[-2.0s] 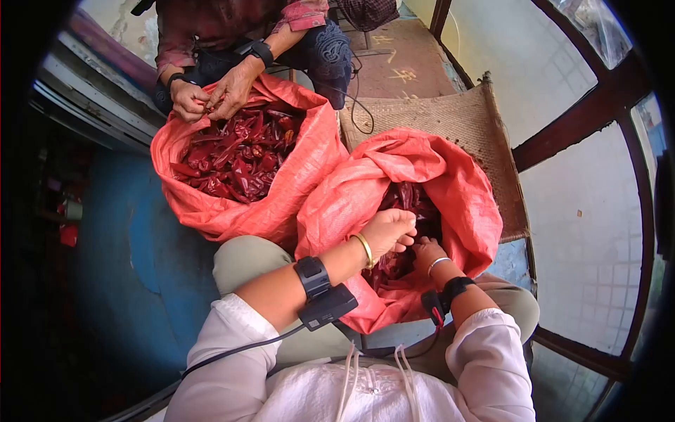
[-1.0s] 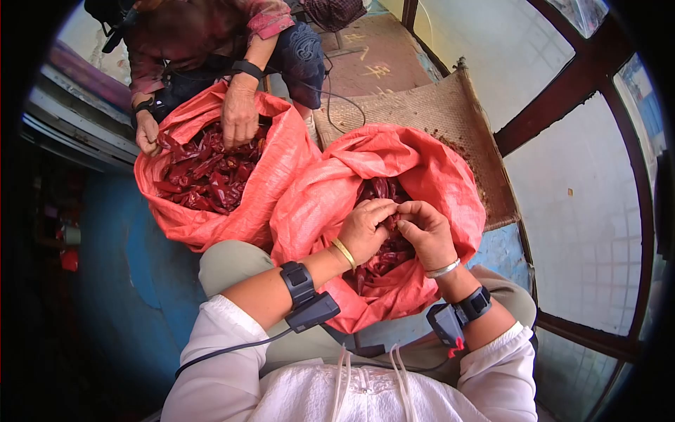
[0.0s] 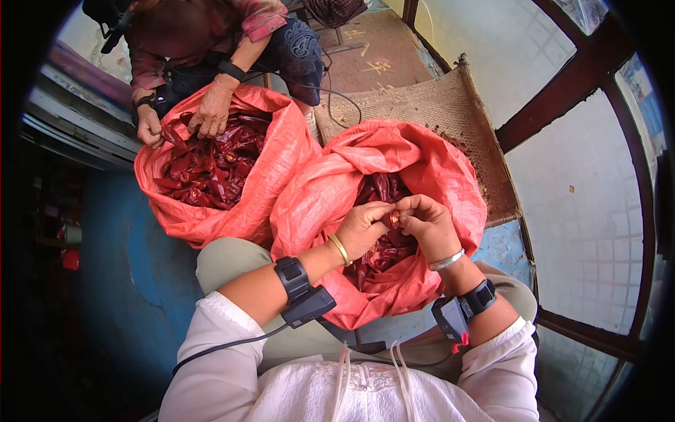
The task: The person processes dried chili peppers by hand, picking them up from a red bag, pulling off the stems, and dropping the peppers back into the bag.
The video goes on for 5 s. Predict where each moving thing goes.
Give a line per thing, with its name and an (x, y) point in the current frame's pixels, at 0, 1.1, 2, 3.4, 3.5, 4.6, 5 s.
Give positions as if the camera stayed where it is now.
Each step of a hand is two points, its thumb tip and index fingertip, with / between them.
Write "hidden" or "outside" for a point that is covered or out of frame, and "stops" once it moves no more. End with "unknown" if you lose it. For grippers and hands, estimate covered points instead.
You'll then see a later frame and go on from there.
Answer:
left hand: (388, 228)/(401, 210) (220, 156)/(237, 152) (359, 204)/(360, 200) (215, 150)/(225, 147) (237, 147)/(248, 146) (354, 190)/(361, 191) (363, 193)/(369, 193)
right hand: (402, 217)/(400, 207) (367, 258)/(361, 247) (375, 241)/(370, 235) (382, 233)/(381, 223) (384, 238)/(384, 218) (373, 222)/(378, 208) (382, 217)/(389, 203)

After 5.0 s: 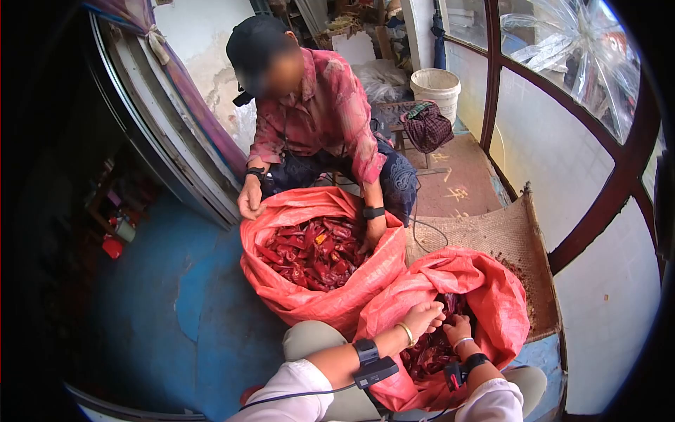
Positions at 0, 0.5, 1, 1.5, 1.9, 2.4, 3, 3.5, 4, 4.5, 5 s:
dried red chili pepper: hidden hidden hidden (461, 323) (461, 316) (462, 317) (446, 311) (373, 255) hidden hidden hidden
left hand: (440, 306)/(443, 307) (441, 309)/(445, 309) (444, 306)/(446, 303) (459, 316)/(460, 310) (456, 310)/(456, 308) (459, 317)/(462, 308) (446, 310)/(447, 301) (359, 248)/(368, 248) (399, 271)/(408, 276) (425, 297)/(430, 300) (426, 300)/(429, 304)
right hand: (445, 327)/(452, 317) (442, 340)/(442, 328) (443, 322)/(446, 321) (467, 316)/(464, 312) (469, 315)/(465, 305) (471, 319)/(465, 307) (467, 321)/(460, 308) (461, 323)/(455, 314) (463, 325)/(460, 318) (447, 356)/(441, 350) (443, 336)/(445, 327)

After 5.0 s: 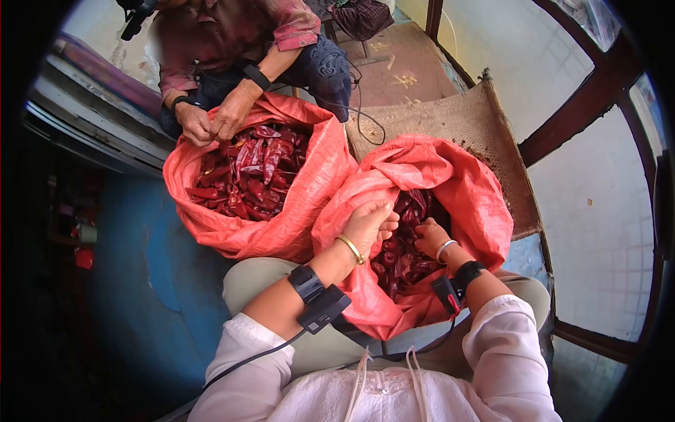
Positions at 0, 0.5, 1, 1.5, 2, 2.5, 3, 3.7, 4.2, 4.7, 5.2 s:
dried red chili pepper: hidden hidden hidden hidden hidden (408, 232) (400, 226) (395, 228) (409, 240) (374, 201) hidden
dried red chili pepper: hidden hidden hidden hidden hidden hidden hidden hidden (425, 246) (389, 201) hidden
left hand: (388, 204)/(392, 208) (409, 222)/(410, 212) (405, 229)/(404, 224) (246, 175)/(263, 174) (380, 211)/(387, 215) (411, 248)/(413, 225) (408, 229)/(412, 229) (399, 240)/(402, 225) (415, 254)/(418, 236) (390, 211)/(390, 196) (293, 169)/(311, 166)
right hand: (418, 242)/(417, 231) (424, 245)/(420, 229) (423, 225)/(427, 231) (400, 262)/(391, 248) (403, 246)/(401, 244) (424, 228)/(422, 229) (407, 270)/(404, 265) (398, 258)/(398, 255) (432, 242)/(432, 245) (444, 211)/(436, 213) (425, 235)/(423, 234)

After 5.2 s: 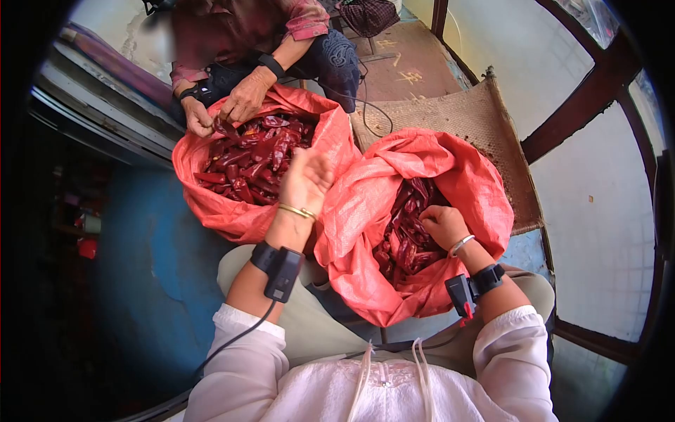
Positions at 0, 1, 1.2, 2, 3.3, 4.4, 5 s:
dried red chili pepper: hidden (408, 208) (415, 211) (424, 211) (394, 196) (418, 206) (401, 210)
dried red chili pepper: hidden hidden hidden hidden hidden (440, 207) (420, 207)
left hand: (299, 150)/(316, 149) (398, 217)/(399, 200) (411, 223)/(414, 202) (418, 217)/(419, 212) (397, 204)/(397, 197) (432, 220)/(432, 195) (415, 220)/(416, 203)
right hand: (426, 220)/(424, 220) (416, 211)/(414, 210) (422, 215)/(421, 214) (431, 217)/(430, 217) (401, 230)/(398, 223) (446, 207)/(441, 196) (430, 210)/(426, 200)

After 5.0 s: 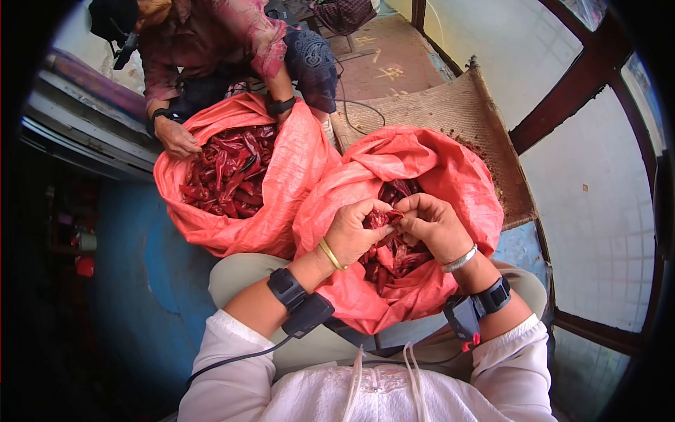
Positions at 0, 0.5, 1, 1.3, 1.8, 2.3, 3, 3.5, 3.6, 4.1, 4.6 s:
dried red chili pepper: (374, 219) (363, 200) (236, 185) (278, 192) (374, 209) (385, 219) hidden hidden hidden hidden hidden
dried red chili pepper: (393, 216) (383, 198) (231, 161) hidden hidden hidden hidden hidden hidden hidden hidden
left hand: (390, 229)/(390, 212) (378, 208)/(377, 191) (214, 161)/(220, 161) (246, 168)/(259, 167) (383, 218)/(388, 193) (387, 231)/(391, 205) (238, 156)/(255, 154) (383, 214)/(391, 215) (387, 218)/(393, 217) (381, 212)/(387, 212) (392, 231)/(395, 218)
right hand: (404, 220)/(399, 209) (417, 215)/(407, 207) (413, 214)/(405, 208) (407, 217)/(400, 212) (399, 217)/(397, 206) (405, 218)/(404, 222) (410, 210)/(403, 212) (406, 258)/(404, 255) (410, 261)/(407, 257) (409, 256)/(414, 254) (399, 234)/(400, 228)

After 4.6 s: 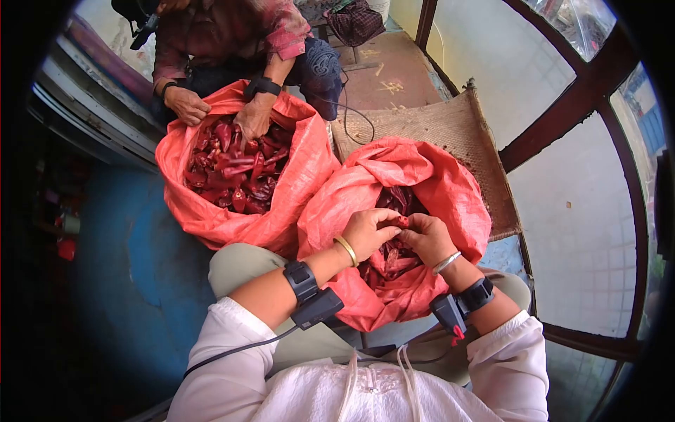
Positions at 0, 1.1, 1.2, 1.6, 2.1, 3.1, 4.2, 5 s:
dried red chili pepper: (399, 223) (386, 209) (386, 212) (379, 215) (383, 214) (396, 218) (261, 149) hidden
left hand: (396, 230)/(399, 217) (388, 216)/(389, 209) (387, 219)/(388, 212) (385, 222)/(386, 217) (390, 224)/(385, 217) (406, 231)/(409, 211) (258, 154)/(270, 152) (384, 190)/(387, 187)
right hand: (401, 233)/(401, 228) (413, 245)/(412, 237) (421, 254)/(420, 243) (433, 243)/(429, 238) (402, 241)/(410, 227) (418, 207)/(410, 204) (412, 213)/(405, 207) (425, 229)/(425, 220)

